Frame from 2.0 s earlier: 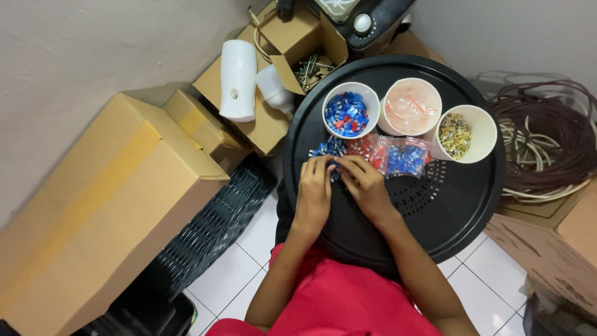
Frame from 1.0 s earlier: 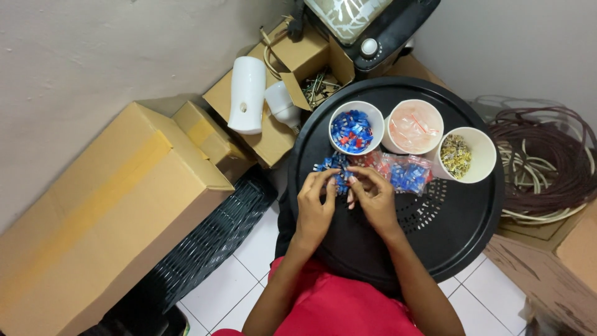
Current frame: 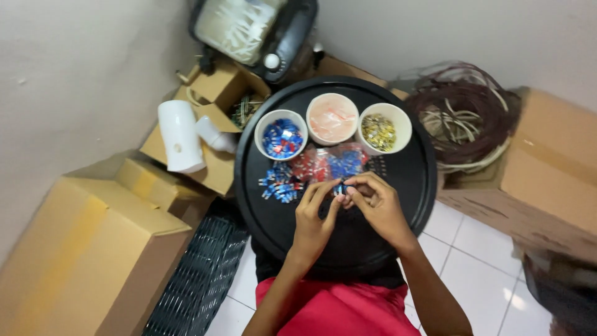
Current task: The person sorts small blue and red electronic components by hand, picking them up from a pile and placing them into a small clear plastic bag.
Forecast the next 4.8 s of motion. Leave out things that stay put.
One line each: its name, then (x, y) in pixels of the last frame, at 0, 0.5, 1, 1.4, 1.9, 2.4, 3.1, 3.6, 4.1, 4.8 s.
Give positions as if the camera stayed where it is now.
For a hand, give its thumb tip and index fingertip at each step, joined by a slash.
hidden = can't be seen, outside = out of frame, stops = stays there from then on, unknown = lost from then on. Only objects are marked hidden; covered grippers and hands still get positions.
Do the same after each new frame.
small bunch of blue fuses: (340, 189) (348, 199) hidden hidden hidden hidden hidden hidden hidden hidden
small bunch of blue fuses: hidden hidden hidden hidden hidden hidden hidden hidden (299, 169) (342, 171)
left hand: (340, 196)/(340, 181) (349, 205)/(349, 195) (347, 207)/(346, 195) (348, 196)/(350, 187) (301, 177)/(297, 162) (292, 193)/(295, 171) (299, 183)/(291, 172) (291, 177)/(291, 168) (295, 170)/(294, 160) (336, 176)/(340, 165)
right hand: (349, 189)/(344, 181) (356, 199)/(351, 191) (353, 195)/(349, 191) (357, 187)/(354, 183) (304, 165)/(300, 161) (303, 181)/(295, 170) (308, 160)/(301, 156) (310, 157)/(302, 152) (308, 168)/(297, 162) (349, 174)/(343, 162)

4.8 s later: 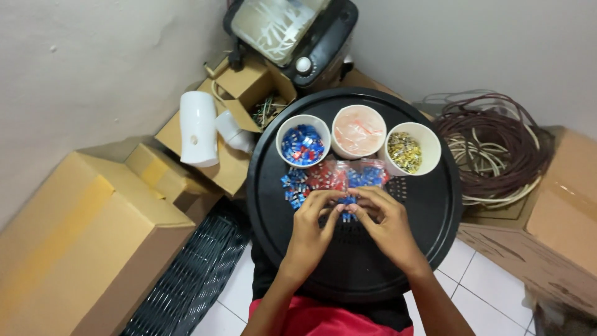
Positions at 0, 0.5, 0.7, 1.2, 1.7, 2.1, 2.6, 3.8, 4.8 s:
small bunch of blue fuses: (347, 201) (357, 207) (356, 210) (352, 215) hidden hidden hidden hidden hidden
left hand: (341, 205)/(345, 194) (349, 211)/(359, 201) (352, 213)/(359, 206) (354, 219)/(358, 213) (344, 204)/(348, 201) (309, 185)/(309, 174) (296, 187)/(295, 183) (312, 206)/(304, 200) (314, 196)/(311, 193)
right hand: (354, 204)/(349, 191) (361, 214)/(359, 197) (358, 217)/(357, 203) (357, 223)/(352, 206) (352, 208)/(356, 197) (331, 175)/(333, 166) (301, 177)/(298, 172) (320, 201)/(316, 192) (314, 188)/(308, 181)

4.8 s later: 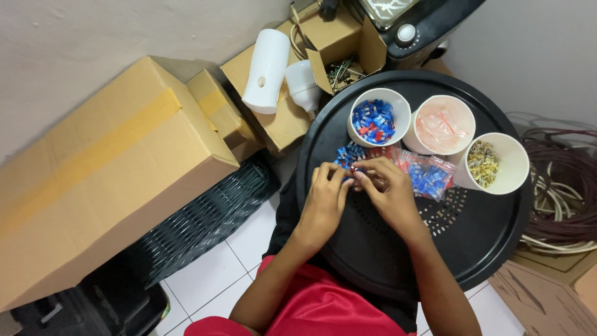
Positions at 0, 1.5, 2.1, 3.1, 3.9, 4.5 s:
small bunch of blue fuses: (350, 175) (380, 187) (402, 213) (390, 221) hidden hidden
left hand: (352, 182)/(350, 178) (375, 190)/(373, 181) (412, 221)/(406, 210) (391, 220)/(393, 216) (353, 173)/(356, 164) (333, 191)/(332, 171)
right hand: (356, 174)/(353, 165) (382, 189)/(380, 178) (420, 212)/(414, 204) (395, 217)/(392, 211) (377, 166)/(371, 159) (346, 171)/(343, 161)

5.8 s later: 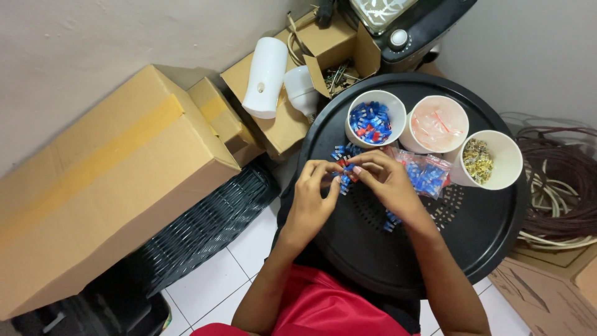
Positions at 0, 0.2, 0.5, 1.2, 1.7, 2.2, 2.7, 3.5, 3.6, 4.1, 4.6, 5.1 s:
small bunch of blue fuses: (348, 169) (345, 169) (344, 170) (387, 177) (415, 190) (407, 209) (408, 207) hidden hidden hidden hidden hidden
left hand: (339, 178)/(342, 169) (336, 175)/(334, 169) (339, 172)/(338, 161) (382, 178)/(388, 164) (412, 193)/(425, 181) (403, 213)/(413, 201) (410, 212)/(416, 202) (343, 164)/(348, 141) (336, 169)/(344, 142) (332, 171)/(337, 160) (347, 180)/(340, 163) (340, 179)/(333, 172)
right hand: (350, 170)/(345, 161) (351, 170)/(343, 157) (347, 172)/(344, 160) (395, 175)/(388, 163) (425, 191)/(420, 180) (415, 206)/(410, 198) (415, 204)/(412, 198) (353, 161)/(346, 155) (348, 164)/(341, 153) (342, 173)/(336, 163) (358, 160)/(352, 149) (354, 168)/(349, 159)

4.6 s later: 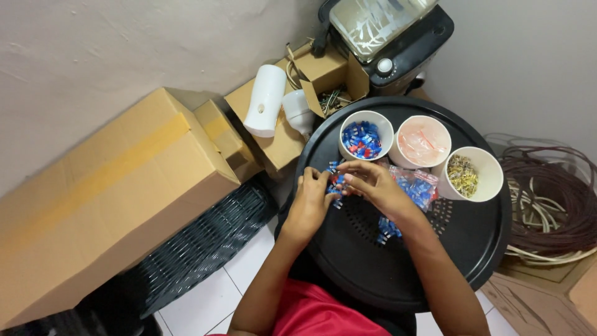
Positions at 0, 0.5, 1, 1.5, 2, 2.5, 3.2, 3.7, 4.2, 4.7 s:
small bunch of blue fuses: hidden hidden hidden (335, 180) (348, 181) (383, 201) (385, 223) hidden hidden hidden
left hand: (336, 196)/(329, 180) (330, 195)/(323, 189) (330, 192)/(323, 189) (330, 174)/(334, 170) (344, 184)/(343, 173) (378, 204)/(381, 191) (381, 230)/(385, 214) (403, 184)/(411, 171) (383, 171)/(401, 159) (386, 171)/(383, 178)
right hand: (344, 177)/(339, 166) (342, 184)/(337, 176) (344, 184)/(336, 179) (338, 181)/(332, 174) (353, 186)/(352, 170) (386, 207)/(385, 190) (386, 235)/(387, 216) (413, 191)/(412, 182) (414, 169)/(414, 157) (407, 178)/(404, 166)

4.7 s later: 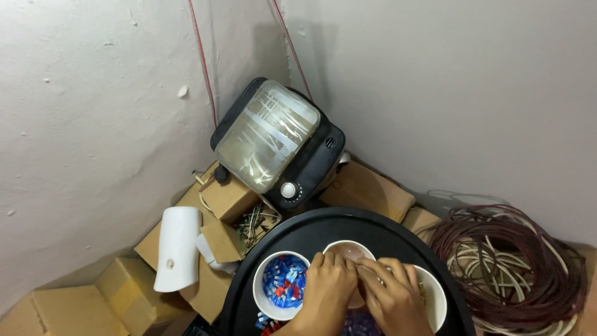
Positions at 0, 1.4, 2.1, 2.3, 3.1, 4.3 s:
small clear plastic zip bag: hidden (379, 324) (369, 330) (363, 317) (351, 293) (351, 304)
left hand: (344, 265)/(344, 272) (369, 321)/(372, 316) (361, 322)/(366, 322) outside/(366, 302) (349, 302)/(341, 287) (362, 312)/(355, 291)
right hand: (365, 280)/(357, 268) (390, 323)/(387, 315) outside (360, 315)/(382, 323) (352, 286)/(353, 282) (354, 317)/(360, 319)

